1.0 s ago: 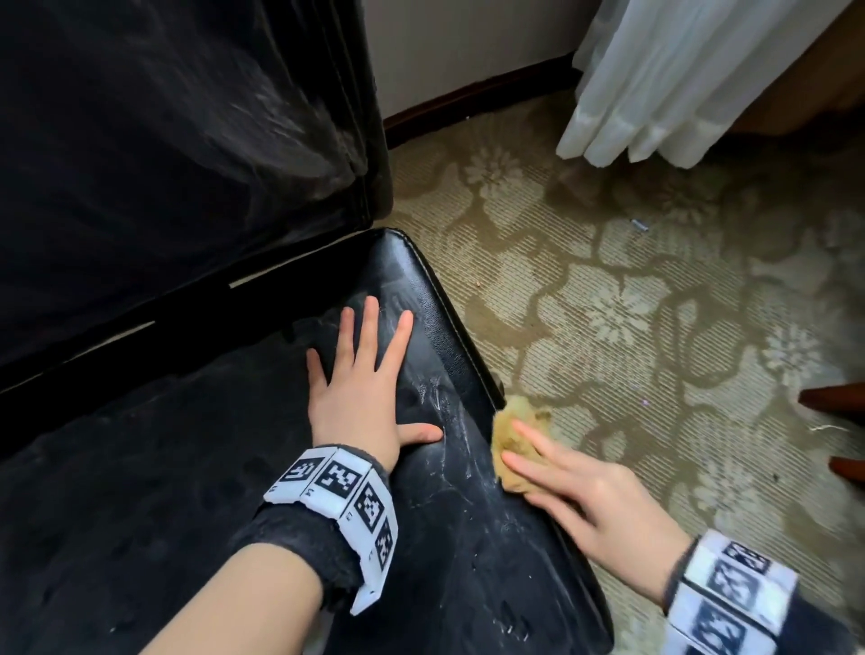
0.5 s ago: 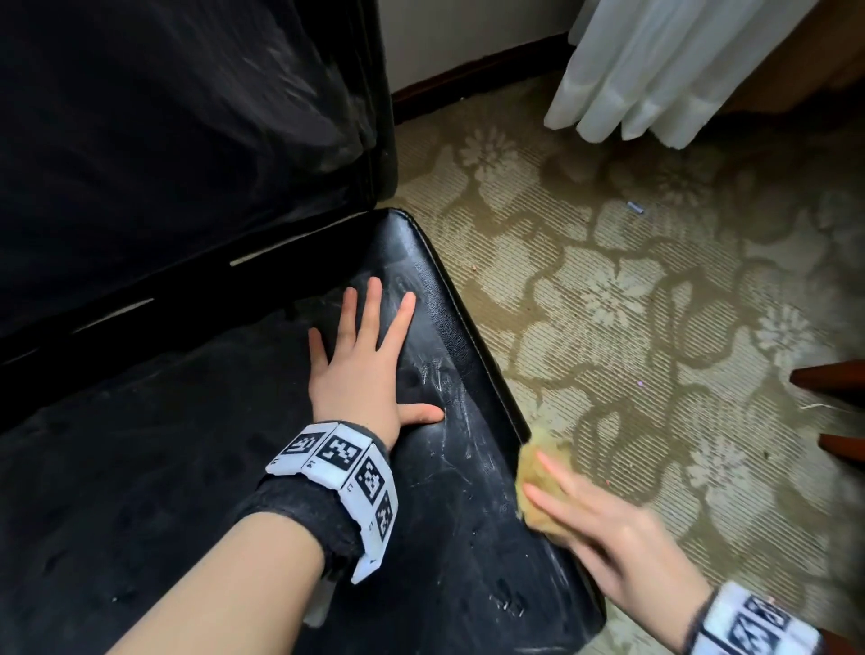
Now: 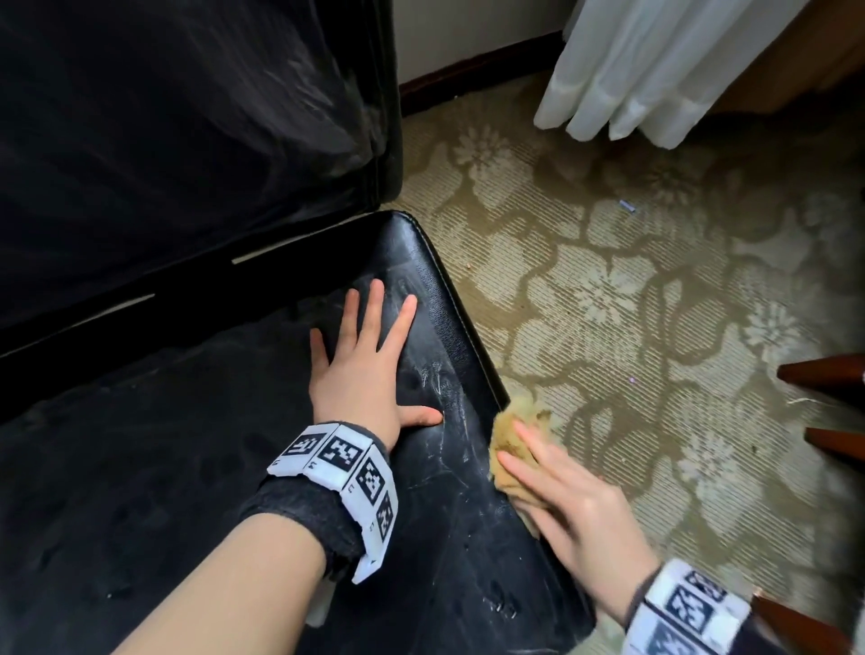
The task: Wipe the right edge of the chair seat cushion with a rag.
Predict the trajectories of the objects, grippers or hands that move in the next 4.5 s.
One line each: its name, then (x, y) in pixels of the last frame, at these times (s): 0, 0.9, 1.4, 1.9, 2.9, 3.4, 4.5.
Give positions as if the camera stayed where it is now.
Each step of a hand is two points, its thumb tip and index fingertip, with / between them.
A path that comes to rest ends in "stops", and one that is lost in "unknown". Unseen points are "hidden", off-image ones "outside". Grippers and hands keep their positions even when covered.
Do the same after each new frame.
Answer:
yellow rag: (516, 452) (420, 246) (451, 301) (560, 475) outside outside (496, 451)
left hand: (446, 413)/(413, 289) (444, 409)/(412, 288) (447, 411)/(412, 289) (464, 433)/(434, 304) (501, 532)/(486, 384) (499, 539)/(491, 390) (417, 467)/(419, 371)
right hand: (510, 511)/(496, 450) (412, 244)/(406, 207) (449, 295)/(429, 277) (554, 494)/(534, 443) outside outside/(579, 653) (510, 476)/(496, 410)

